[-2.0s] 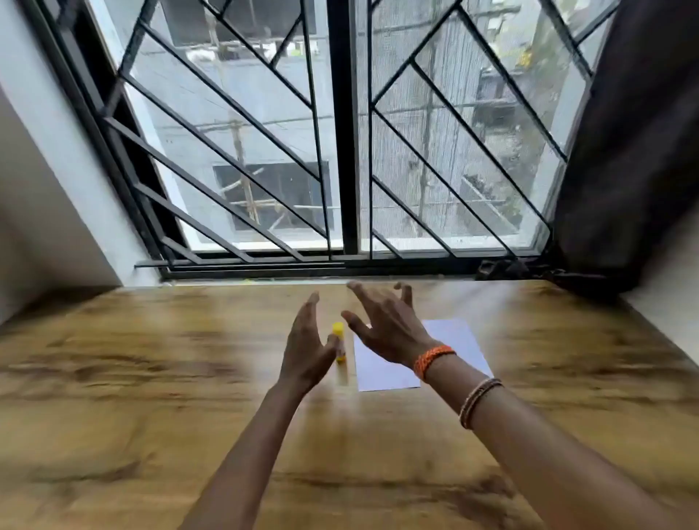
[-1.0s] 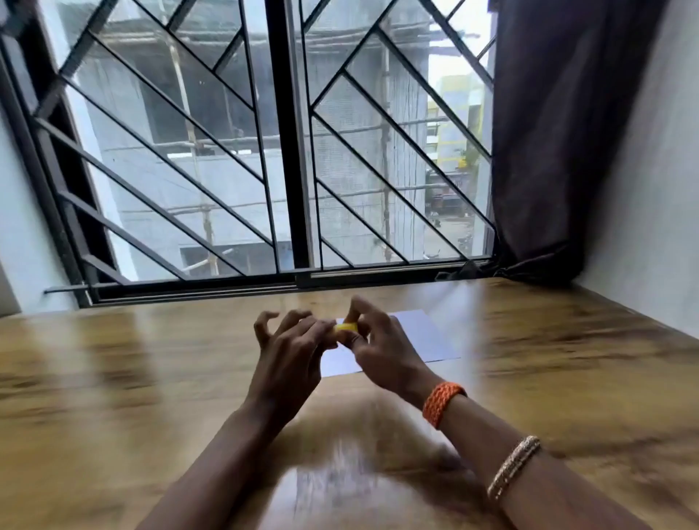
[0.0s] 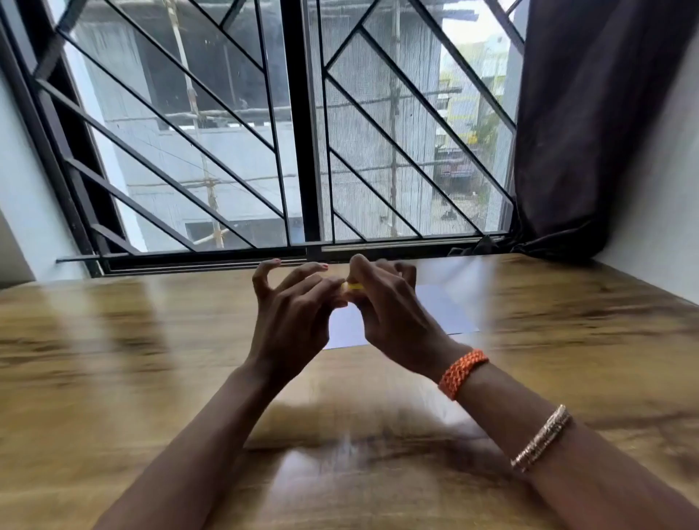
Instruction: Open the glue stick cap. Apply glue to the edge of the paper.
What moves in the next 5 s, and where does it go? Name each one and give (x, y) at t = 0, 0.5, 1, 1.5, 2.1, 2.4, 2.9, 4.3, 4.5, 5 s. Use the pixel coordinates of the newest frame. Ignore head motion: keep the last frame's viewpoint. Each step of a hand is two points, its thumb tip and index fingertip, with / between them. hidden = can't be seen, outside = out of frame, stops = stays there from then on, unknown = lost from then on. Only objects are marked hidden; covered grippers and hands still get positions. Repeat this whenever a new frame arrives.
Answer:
glue stick: (340, 290) (336, 297) (341, 298) (275, 283) (234, 293) (240, 287) (282, 260) (300, 267) (304, 269) (302, 262)
yellow glue stick cap: (355, 286) (355, 295) (367, 291) (354, 307) (259, 337) (257, 358) (256, 372) hidden hidden hidden
left hand: (337, 291)/(342, 285) (336, 301)/(336, 291) (341, 302)/(337, 297) (278, 276)/(284, 276) (242, 276)/(240, 281) (247, 271)/(242, 280) (278, 241)/(286, 254) (295, 258)/(301, 266) (301, 260)/(305, 264) (297, 252)/(309, 262)
right hand: (353, 290)/(351, 287) (338, 281)/(346, 294) (358, 298)/(357, 285) (348, 313)/(343, 302) (248, 337)/(260, 321) (253, 355)/(256, 339) (295, 287)/(308, 268) (326, 271)/(325, 274) (333, 269)/(326, 282) (316, 278)/(326, 264)

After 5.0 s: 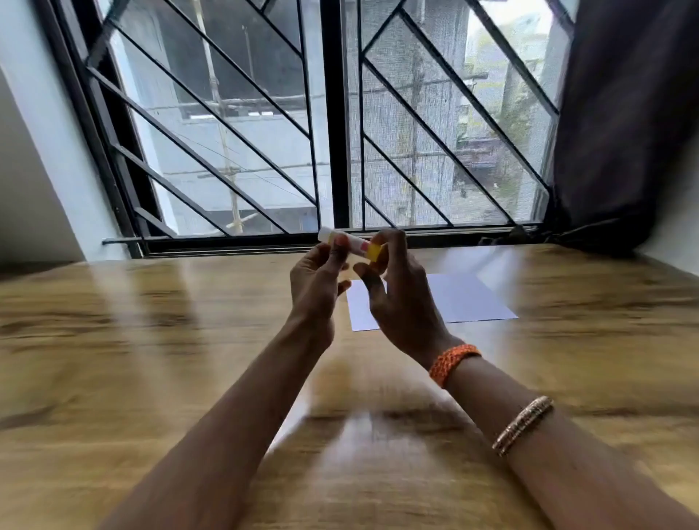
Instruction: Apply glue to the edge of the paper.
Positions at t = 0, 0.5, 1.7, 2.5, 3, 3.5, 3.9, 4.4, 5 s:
glue stick: (352, 244) (363, 249) (373, 237) (347, 244) (352, 241) (354, 239) (352, 238) (350, 250) (436, 242)
left hand: (344, 234)/(356, 245) (362, 248)/(368, 245) (371, 232)/(380, 230) (344, 227)/(346, 238) (358, 231)/(353, 246) (352, 231)/(356, 236) (354, 236)/(359, 238) (353, 246)/(349, 251) (372, 288)/(378, 272)
right hand: (362, 260)/(372, 247) (393, 250)/(380, 271) (405, 220)/(396, 266) (366, 255)/(372, 254) (374, 231)/(386, 237) (370, 256)/(382, 245) (383, 226)/(380, 271) (379, 262)/(380, 258) (425, 234)/(427, 237)

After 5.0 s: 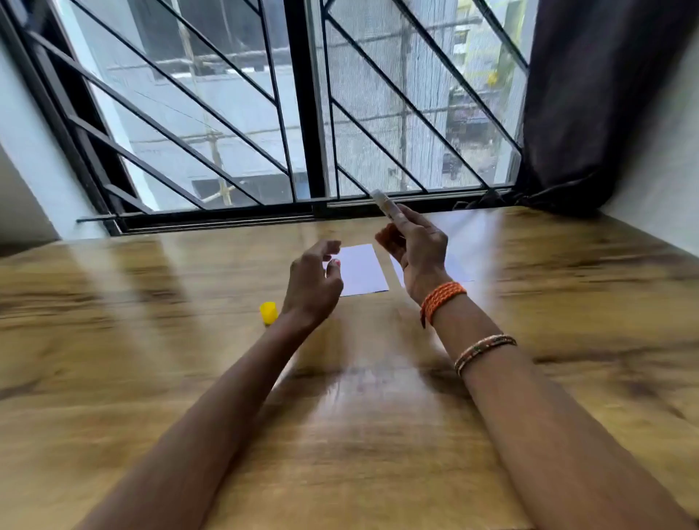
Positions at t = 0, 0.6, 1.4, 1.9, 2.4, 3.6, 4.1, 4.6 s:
glue stick: (391, 211) (416, 218) (449, 232) (410, 218) (422, 231) (356, 293) (353, 296) (375, 296)
white paper sheet: (356, 270) (346, 275) (351, 315) (365, 312) (401, 347) stops
left hand: (332, 257)/(338, 242) (358, 275)/(338, 266) (358, 299)/(317, 278) (370, 287)/(360, 284) (402, 304)/(401, 285) (358, 370)/(353, 344) (359, 369)/(354, 342) (359, 368)/(359, 340)
right hand: (379, 204)/(383, 206) (416, 215)/(418, 222) (455, 218)/(443, 231) (416, 205)/(398, 221) (417, 216)/(408, 229) (343, 303)/(352, 296) (337, 303)/(349, 297) (360, 303)/(370, 296)

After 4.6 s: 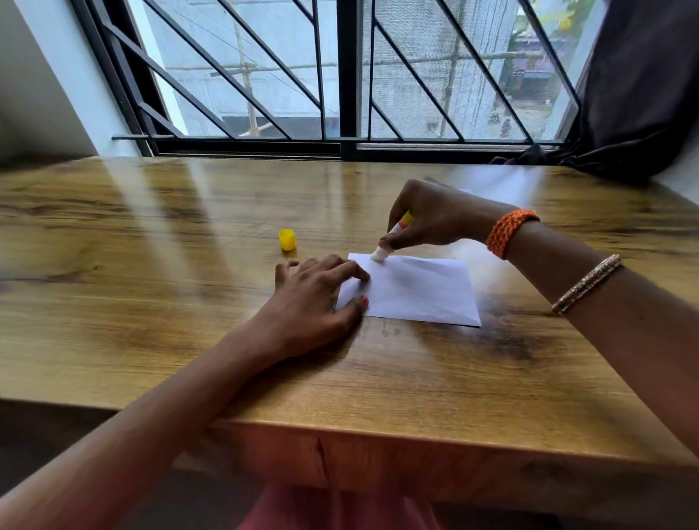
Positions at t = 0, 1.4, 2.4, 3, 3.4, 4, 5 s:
glue stick: (392, 236) (483, 242) (485, 243) (499, 270) (505, 297) (465, 201) (469, 211)
left hand: (367, 297)/(370, 276) (422, 283)/(445, 268) (439, 280)/(448, 263) (439, 282)/(453, 259) (434, 282)/(451, 262) (428, 285)/(437, 263) (438, 277)/(409, 250)
right hand: (376, 241)/(387, 237) (464, 247)/(473, 242) (466, 244)/(474, 245) (474, 272)/(479, 272) (481, 299)/(485, 302) (455, 190)/(455, 204) (458, 198)/(462, 202)

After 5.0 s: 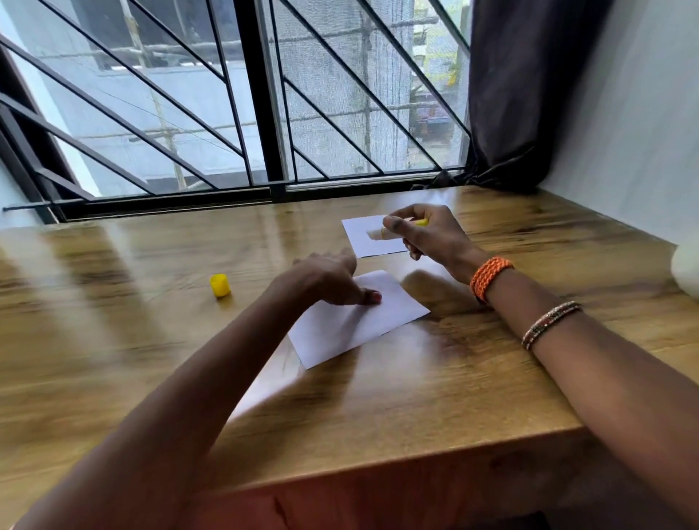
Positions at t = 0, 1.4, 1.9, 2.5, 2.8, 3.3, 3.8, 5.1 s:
glue stick: (396, 228) (379, 252) (371, 247) (373, 249) (378, 257) (389, 284) (404, 315) (416, 271)
white paper sheet: (352, 317) (334, 314) (334, 314) (334, 314) (334, 314) (334, 314) (334, 314) (342, 321)
left hand: (381, 294)/(349, 274) (356, 316)/(360, 282) (356, 316)/(361, 279) (341, 284)/(356, 279) (327, 287)/(355, 278) (340, 299)/(355, 276) (340, 298)/(356, 275) (368, 321)/(377, 299)
right hand: (384, 218)/(389, 221) (365, 267)/(371, 252) (366, 263)/(366, 255) (368, 264)/(366, 256) (365, 277)/(370, 263) (369, 307)/(376, 289) (384, 339)/(382, 319) (404, 277)/(403, 272)

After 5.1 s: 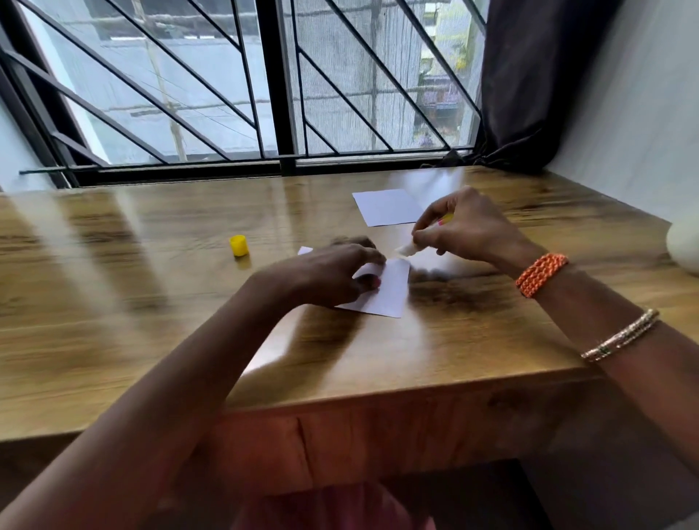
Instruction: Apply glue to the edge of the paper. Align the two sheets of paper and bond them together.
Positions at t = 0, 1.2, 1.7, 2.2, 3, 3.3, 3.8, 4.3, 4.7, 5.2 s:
glue stick: (426, 235) (408, 285) (405, 296) (385, 204) (278, 216) (260, 246) (264, 212) (269, 196) (262, 206) (262, 206)
left hand: (379, 280)/(387, 262) (380, 278)/(392, 264) (380, 275)/(386, 250) (339, 226)/(336, 220) (272, 205)/(272, 209) (240, 203)/(259, 205) (215, 200)/(234, 193) (222, 214)/(240, 208) (211, 164)/(218, 152) (337, 211)/(351, 182)
right hand: (414, 241)/(413, 237) (394, 290)/(391, 287) (388, 302)/(389, 300) (390, 207)/(376, 207) (285, 215)/(288, 191) (265, 234)/(270, 227) (274, 220)/(281, 218) (261, 223)/(268, 220) (267, 226)/(284, 213) (392, 203)/(428, 192)

